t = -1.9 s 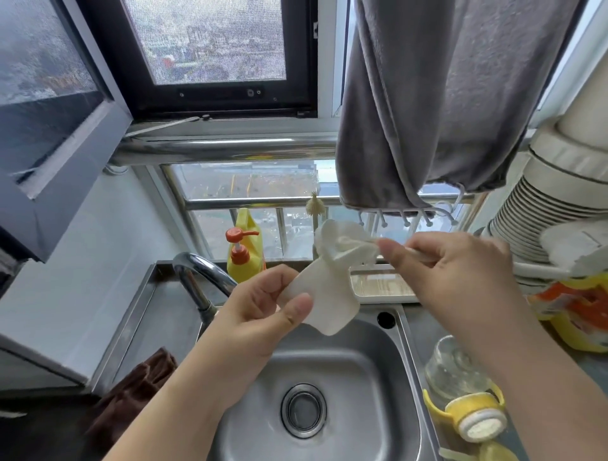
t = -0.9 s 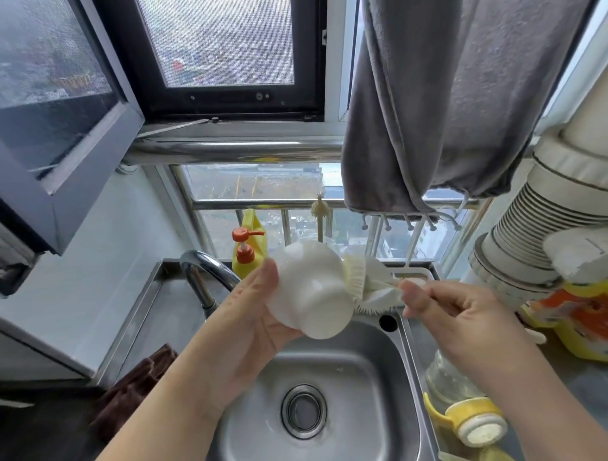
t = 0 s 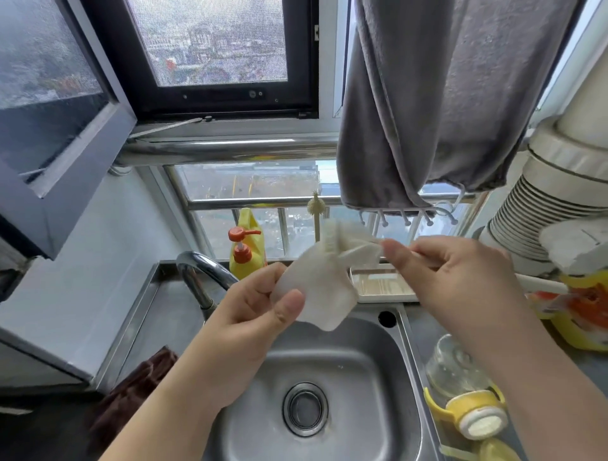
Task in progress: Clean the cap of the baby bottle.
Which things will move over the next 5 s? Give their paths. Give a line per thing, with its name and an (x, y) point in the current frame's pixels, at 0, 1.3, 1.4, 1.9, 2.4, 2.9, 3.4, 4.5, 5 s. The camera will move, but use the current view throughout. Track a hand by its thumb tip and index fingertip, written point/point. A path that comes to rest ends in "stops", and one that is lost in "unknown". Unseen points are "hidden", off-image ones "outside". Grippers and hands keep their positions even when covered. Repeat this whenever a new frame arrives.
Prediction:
white baby bottle cap: (317, 290) (326, 293) (328, 299) (305, 273) (312, 289) (315, 296) (339, 310) (321, 300) (318, 289)
white long-handled bottle brush: (366, 247) (355, 262) (347, 262) (359, 269) (375, 274) (370, 268) (369, 260) (378, 279) (379, 284)
left hand: (308, 296)/(319, 292) (314, 295)/(328, 298) (317, 296)/(325, 303) (297, 280)/(297, 282) (284, 272)/(304, 259) (300, 283)/(311, 278) (337, 313)/(333, 311) (297, 285)/(322, 278) (308, 302)/(309, 295)
right hand: (386, 246)/(408, 280) (376, 260)/(401, 292) (371, 256)/(402, 289) (383, 274)/(399, 303) (393, 278)/(406, 302) (382, 271)/(404, 304) (389, 259)/(416, 293) (404, 276)/(401, 296) (412, 278)/(412, 306)

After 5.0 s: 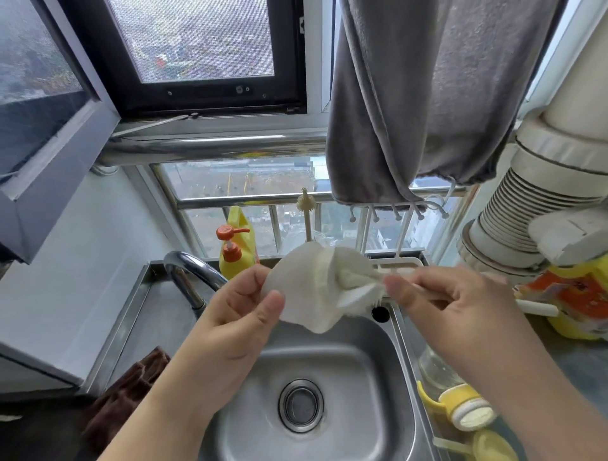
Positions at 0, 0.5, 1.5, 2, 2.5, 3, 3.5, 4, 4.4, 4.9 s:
white baby bottle cap: (300, 287) (293, 290) (268, 316) (243, 297) (241, 302) (245, 297) (248, 301) (249, 299) (259, 310) (261, 309)
white long-handled bottle brush: (364, 279) (383, 287) (310, 283) (294, 273) (291, 267) (301, 316) (299, 339) (303, 288) (306, 311) (302, 338)
left hand: (288, 301)/(293, 293) (273, 297)/(278, 299) (291, 363)/(280, 283) (272, 338)/(273, 256) (256, 339)/(271, 266) (272, 345)/(278, 261) (278, 354)/(282, 260) (275, 345)/(280, 260) (285, 355)/(287, 263) (286, 355)/(286, 261)
right hand: (395, 274)/(398, 302) (408, 284)/(402, 316) (308, 303)/(315, 341) (308, 266)/(332, 274) (309, 257)/(324, 258) (308, 305)/(322, 323) (305, 319)/(311, 358) (308, 286)/(330, 296) (311, 303)/(330, 318) (307, 325)/(307, 368)

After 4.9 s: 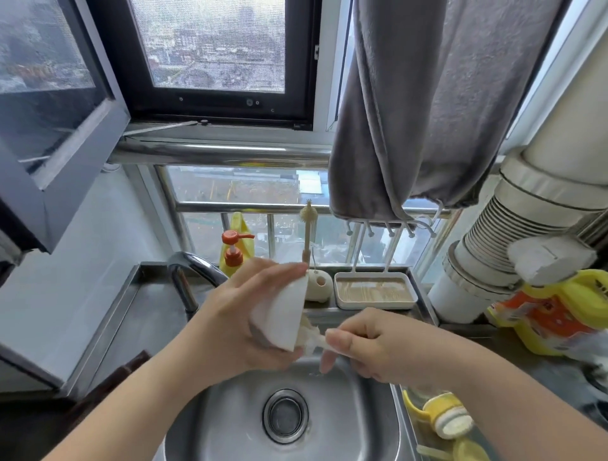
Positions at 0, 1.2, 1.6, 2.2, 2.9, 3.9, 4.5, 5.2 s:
white baby bottle cap: (281, 309) (295, 308) (294, 306) (288, 291) (284, 299) (290, 304) (283, 279) (289, 301)
white long-handled bottle brush: (315, 338) (322, 328) (324, 325) (320, 323) (312, 343) (329, 291) (325, 277) (478, 379)
left hand: (302, 353)/(307, 265) (315, 331)/(325, 280) (314, 342)/(324, 277) (313, 330)/(316, 260) (308, 339)/(303, 265) (309, 304)/(309, 276) (304, 294)/(304, 254) (312, 320)/(314, 273)
right hand: (320, 326)/(320, 367) (325, 324)/(324, 335) (331, 315)/(339, 331) (329, 315)/(333, 337) (316, 331)/(318, 368) (335, 295)/(356, 316) (330, 281)/(342, 300) (296, 305)/(303, 323)

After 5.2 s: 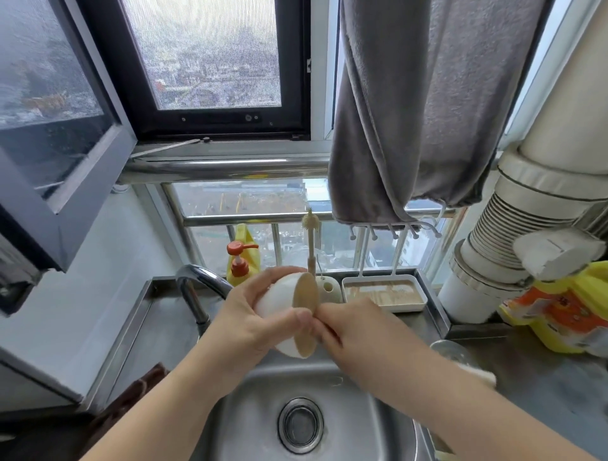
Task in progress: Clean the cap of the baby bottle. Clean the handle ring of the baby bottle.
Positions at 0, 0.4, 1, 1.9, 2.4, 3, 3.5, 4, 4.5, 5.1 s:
white baby bottle cap: (288, 306) (291, 304) (297, 302) (314, 315) (363, 343) (401, 333) (408, 321) (423, 323) (433, 323) (433, 323)
white long-handled bottle brush: (480, 375) (316, 328) hidden hidden (395, 345) (449, 337) (473, 318) (478, 329) (488, 354) (537, 386)
yellow and white handle ring: (449, 426) (449, 426) (449, 426) (449, 426) (449, 426) (449, 426) (449, 426) (449, 426) (457, 425) (464, 438)
left hand: (310, 323)/(312, 278) (316, 330)/(316, 274) (324, 331)/(327, 271) (339, 339)/(338, 285) (386, 345)/(371, 326) (397, 345)/(406, 321) (394, 328)/(396, 323) (411, 319)/(404, 319) (457, 427)/(441, 415) (476, 437)/(455, 418)
right hand: (296, 310)/(305, 328) (305, 314)/(315, 349) (307, 316)/(320, 346) (329, 332)/(341, 345) (403, 345)/(411, 362) (459, 339)/(480, 364) (485, 323)/(489, 342) (487, 333)/(487, 347) (497, 364)/(495, 374) (543, 405)/(545, 419)

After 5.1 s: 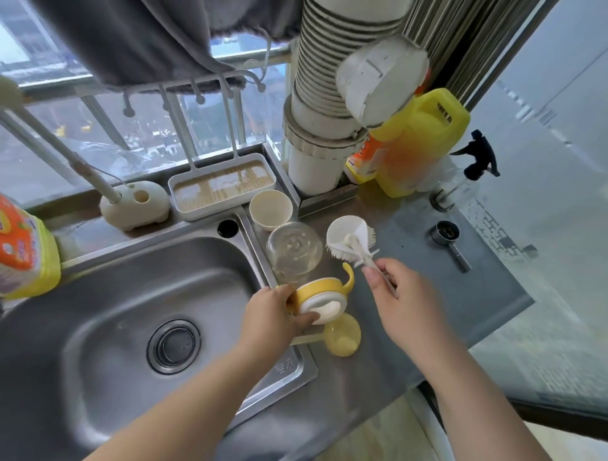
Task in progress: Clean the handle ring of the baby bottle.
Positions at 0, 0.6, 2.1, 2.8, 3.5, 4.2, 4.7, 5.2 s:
white long-handled bottle brush: (360, 249) (196, 215) outside outside outside outside outside outside
yellow and white handle ring: (319, 300) (158, 217) outside outside outside outside outside outside
left hand: (317, 307)/(301, 295) (158, 254)/(142, 240) unknown
right hand: (365, 266)/(365, 279) (210, 227)/(214, 242) outside unknown

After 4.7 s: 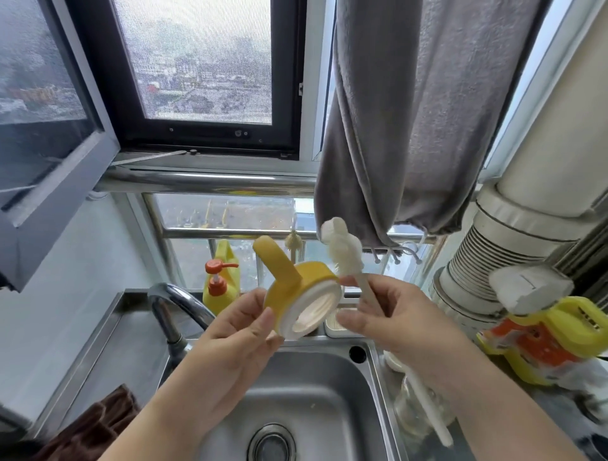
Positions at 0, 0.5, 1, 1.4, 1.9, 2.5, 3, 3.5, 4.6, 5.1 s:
white long-handled bottle brush: (351, 264) (332, 279) (326, 302) (344, 285) (345, 275) (333, 290) (337, 240) (337, 279) (349, 268) (338, 282)
yellow and white handle ring: (303, 298) (314, 333) (284, 317) (298, 308) (295, 301) (281, 289) (306, 314) (288, 293) (310, 312) (317, 333)
left hand: (280, 317)/(293, 302) (298, 355)/(293, 289) (301, 342)/(284, 325) (307, 339)/(288, 312) (306, 341)/(281, 319) (296, 292)/(303, 302) (308, 325)/(316, 322) (279, 308)/(289, 302) (288, 312)/(302, 302) (314, 356)/(294, 331)
right hand: (333, 317)/(333, 294) (324, 330)/(325, 316) (342, 305)/(327, 314) (353, 297)/(342, 308) (352, 290)/(347, 314) (349, 305)/(344, 315) (348, 250)/(338, 256) (346, 293)/(336, 303) (314, 324)/(319, 311) (330, 330)/(337, 321)

